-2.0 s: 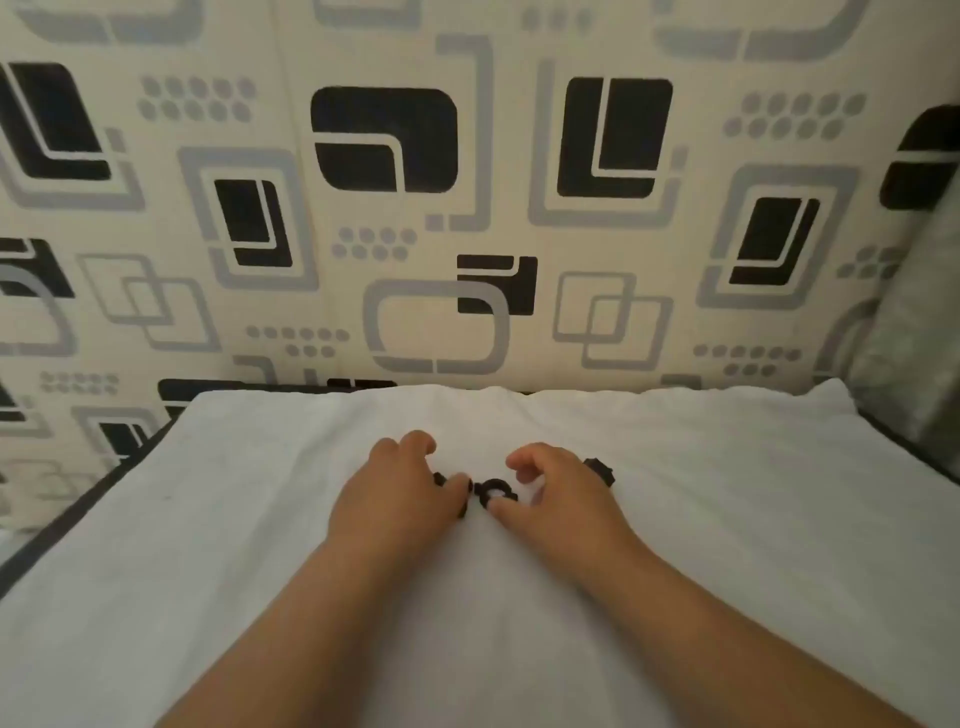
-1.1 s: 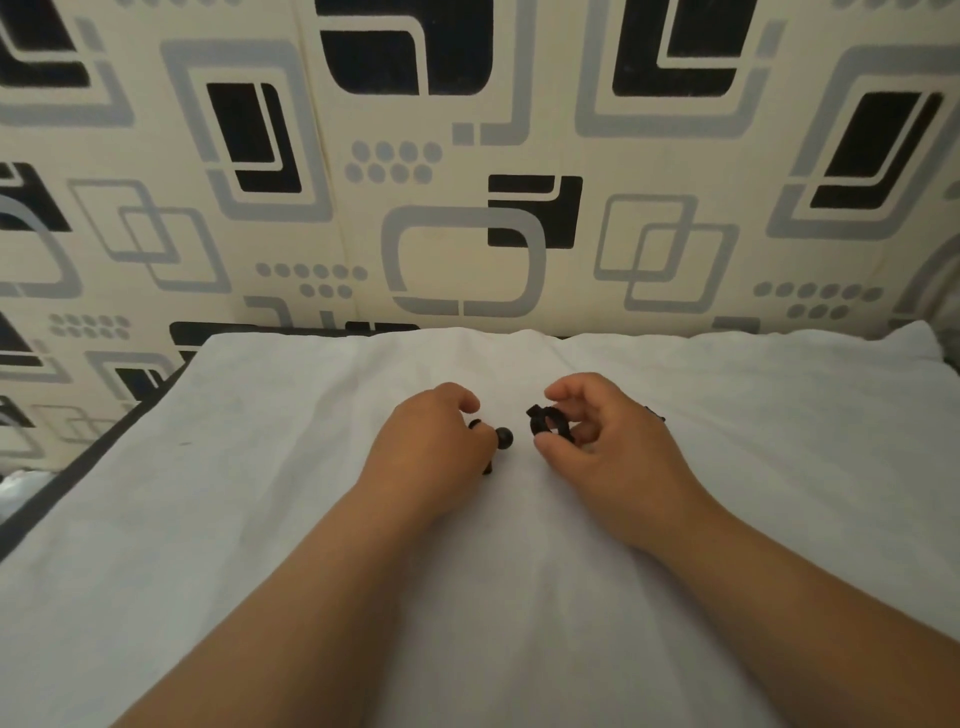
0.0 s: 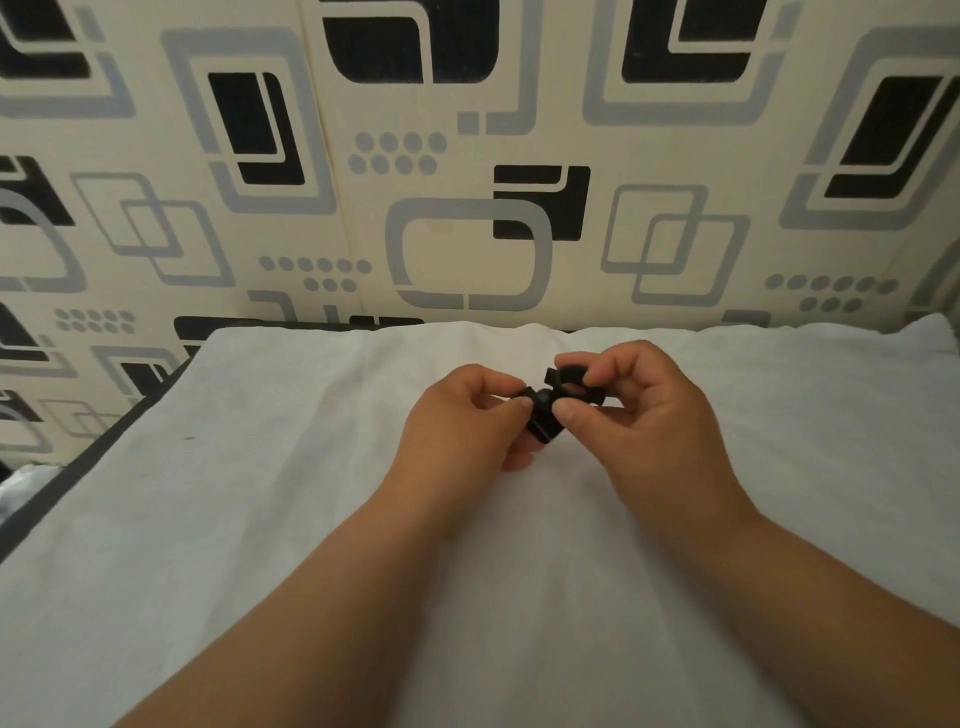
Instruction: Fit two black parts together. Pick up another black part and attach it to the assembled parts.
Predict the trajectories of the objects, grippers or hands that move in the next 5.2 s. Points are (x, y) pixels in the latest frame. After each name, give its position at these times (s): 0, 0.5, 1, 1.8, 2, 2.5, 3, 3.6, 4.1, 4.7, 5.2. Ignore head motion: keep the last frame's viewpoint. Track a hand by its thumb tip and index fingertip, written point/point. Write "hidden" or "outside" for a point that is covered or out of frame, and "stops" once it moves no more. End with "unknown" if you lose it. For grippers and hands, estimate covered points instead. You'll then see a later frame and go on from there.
black ball-head base plate: (538, 416) (555, 396) (566, 391) (554, 390) (558, 387) (558, 390) (560, 396) (553, 395) (547, 394) stops
black winged ring nut: (576, 384) (566, 389) (567, 388) (558, 382) (562, 377) (562, 378) (565, 384) (558, 383) (555, 382) (562, 383) (564, 386)
black slotted socket knob: (659, 414) (659, 414) (659, 414) (659, 414) (659, 414) (659, 414) (659, 414) (621, 412) (623, 369) (615, 364) (603, 370)
left hand: (522, 400)/(526, 392) (537, 392)/(544, 383) (539, 382)/(556, 380) (531, 380)/(562, 371) (554, 407)/(579, 371) (555, 402)/(570, 379) (556, 405)/(572, 382) (551, 402)/(567, 378) (548, 399)/(560, 375) (550, 394)/(564, 374) (545, 387)/(568, 377)
right hand: (557, 404)/(584, 389) (543, 408)/(570, 378) (544, 410)/(567, 369) (554, 406)/(579, 358) (560, 399)/(587, 354) (622, 408)/(621, 333) (643, 429)/(616, 373) (592, 409)/(606, 374) (596, 375)/(622, 350) (602, 377)/(610, 329) (590, 383)/(602, 338)

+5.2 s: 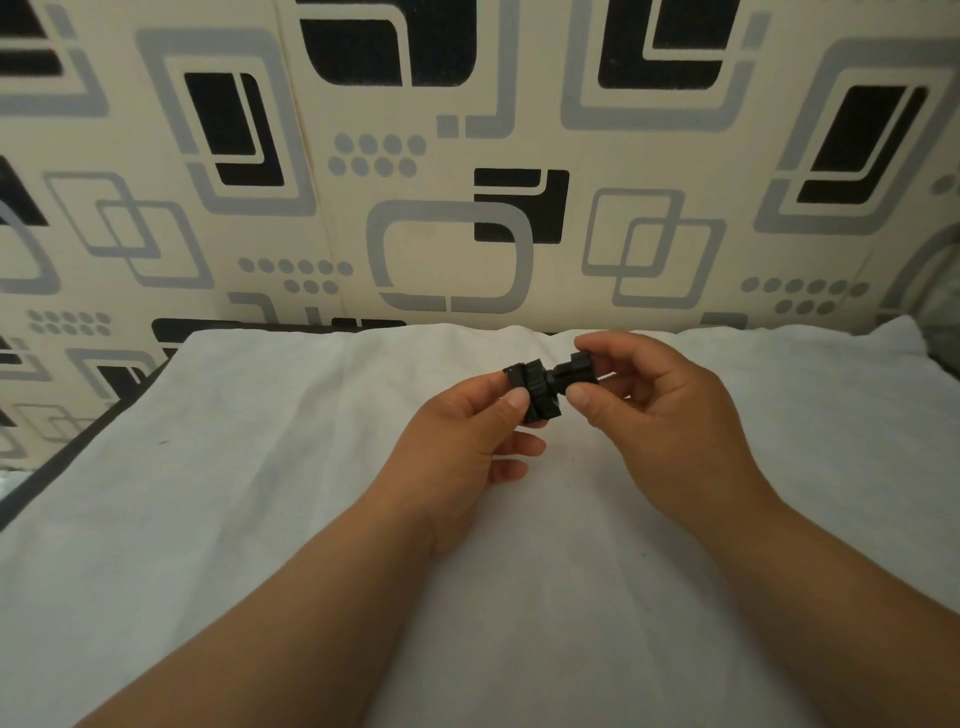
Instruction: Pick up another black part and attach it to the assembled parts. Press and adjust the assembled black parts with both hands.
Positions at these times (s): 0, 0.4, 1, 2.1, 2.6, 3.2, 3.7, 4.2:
black ball-head base plate: (522, 390) (517, 406) (519, 412) (526, 408) (513, 399) (506, 384) (513, 378) (513, 380)
black winged ring nut: (540, 387) (530, 406) (535, 412) hidden hidden (528, 394) (534, 390) (534, 387)
black slotted socket knob: (574, 371) (560, 401) (550, 411) hidden hidden (556, 392) stops
left hand: (521, 389)/(544, 378) (507, 380)/(540, 398) (517, 367)/(548, 399) (548, 386)/(549, 407) (526, 378)/(553, 422) (514, 378)/(540, 382) (530, 384)/(550, 390) (533, 387)/(549, 381)
right hand: (565, 384)/(575, 339) (547, 398)/(552, 384) (556, 380)/(557, 404) (563, 385)/(571, 416) (543, 378)/(559, 411) (542, 416)/(533, 352) (548, 397)/(549, 390) (565, 385)/(557, 344)

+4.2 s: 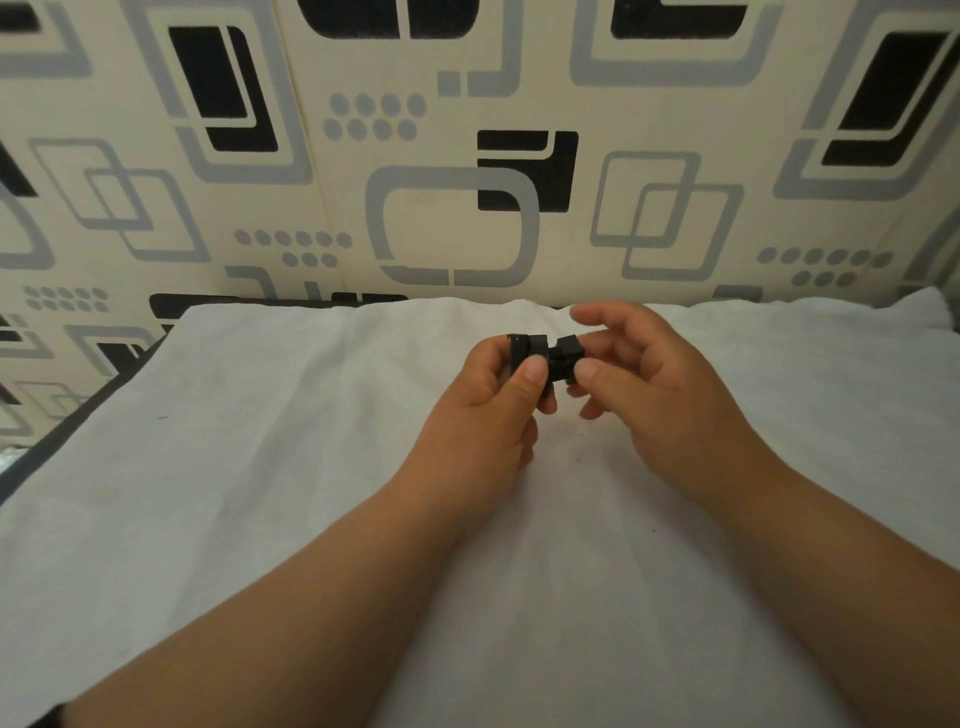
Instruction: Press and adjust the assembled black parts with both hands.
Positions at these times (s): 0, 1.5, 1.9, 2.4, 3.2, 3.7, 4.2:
right hand: (572, 357)/(564, 314) (560, 375)/(553, 320) (591, 328)/(561, 353) (602, 313)/(574, 336) (589, 326)/(576, 312) (562, 350)/(561, 317) (569, 346)/(570, 383)

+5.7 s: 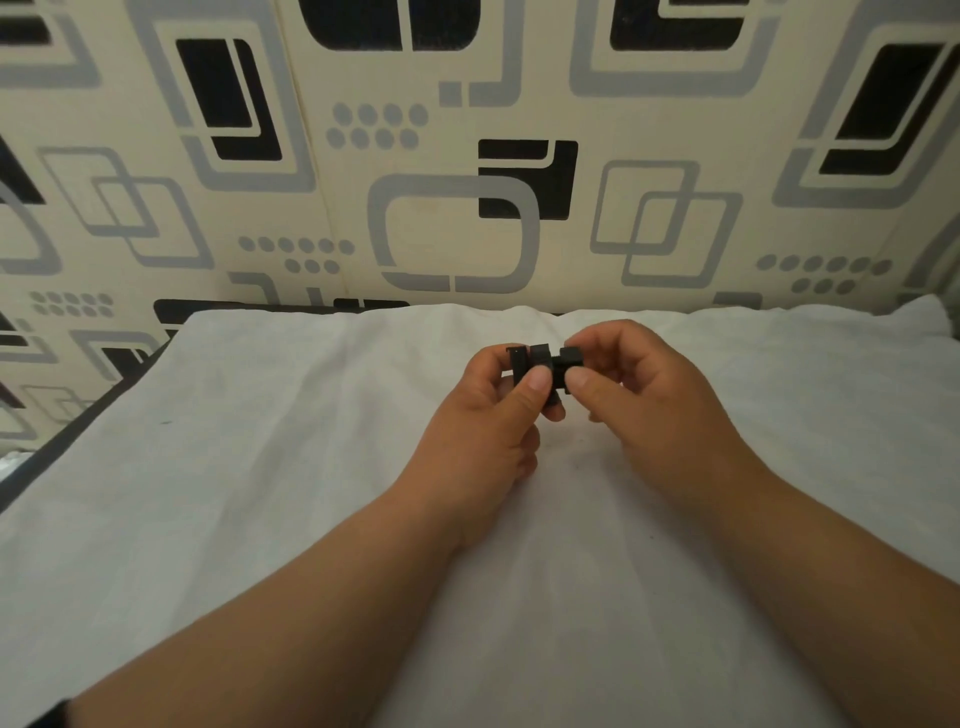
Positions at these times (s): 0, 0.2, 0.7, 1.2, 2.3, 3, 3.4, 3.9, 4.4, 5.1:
right hand: (564, 369)/(563, 350) (581, 336)/(579, 362) (565, 378)/(574, 312) (568, 359)/(555, 342) (558, 372)/(552, 346) (570, 360)/(563, 335) (570, 383)/(556, 320) (565, 363)/(568, 372) (587, 334)/(579, 335) (562, 375)/(550, 344)

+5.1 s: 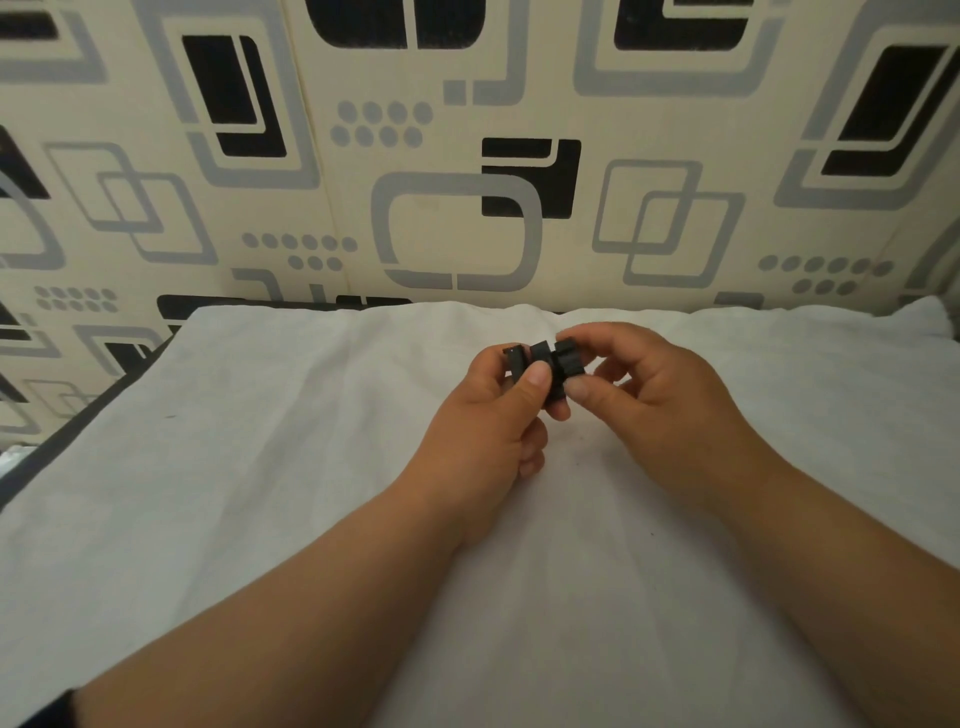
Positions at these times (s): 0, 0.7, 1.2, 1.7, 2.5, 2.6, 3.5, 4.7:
black ball-head base plate: (514, 362) (513, 363) (522, 367) (511, 363) (519, 368) (526, 371) (517, 368) (531, 377)
black winged ring nut: (545, 365) (542, 366) (550, 367) (543, 369) (547, 364) (553, 368) (546, 364) (563, 378)
black slotted socket knob: (569, 360) (566, 361) (571, 364) (565, 366) (567, 359) (573, 362) (571, 367) (584, 385)
left hand: (543, 364)/(558, 354) (543, 367)/(554, 357) (549, 373)/(556, 355) (539, 366)/(553, 361) (548, 374)/(560, 351) (555, 377)/(564, 355) (550, 373)/(559, 353) (561, 386)/(570, 364)
right hand: (563, 373)/(552, 342) (569, 382)/(548, 321) (580, 337)/(575, 397) (561, 386)/(544, 329) (563, 370)/(547, 342) (569, 350)/(561, 369) (565, 391)/(551, 327) (576, 337)/(581, 416)

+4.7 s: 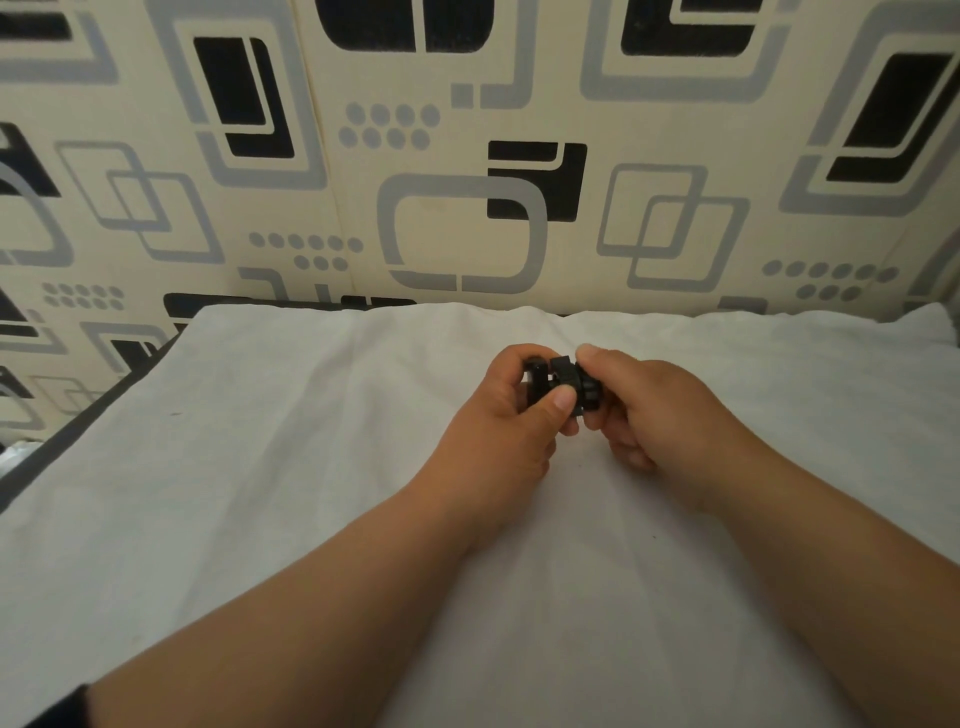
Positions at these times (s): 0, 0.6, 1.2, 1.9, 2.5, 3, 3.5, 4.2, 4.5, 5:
black ball-head base plate: (535, 378) (513, 357) (514, 357) (508, 360) (518, 361) (509, 365) (504, 366) (508, 368) (513, 371) (523, 379)
black winged ring nut: (567, 380) (548, 369) (547, 360) (548, 371) (557, 369) (551, 374) (546, 374) (548, 377) (552, 381) (538, 377)
black slotted socket knob: (588, 387) (567, 361) (571, 359) (572, 366) (581, 370) (573, 372) (570, 372) (571, 378) (574, 382) (559, 377)
left hand: (565, 388)/(574, 366) (541, 356)/(563, 369) (553, 365)/(560, 360) (528, 349)/(564, 364) (539, 348)/(567, 371) (525, 347)/(566, 372) (520, 350)/(564, 379) (529, 350)/(550, 375) (532, 355)/(553, 378) (506, 330)/(555, 365)
right hand: (580, 339)/(584, 418) (559, 388)/(551, 326) (557, 378)/(556, 334) (551, 395)/(552, 339) (542, 393)/(540, 362) (534, 401)/(534, 372) (532, 401)/(542, 373) (526, 398)/(532, 376) (529, 399)/(533, 381) (541, 408)/(541, 343)

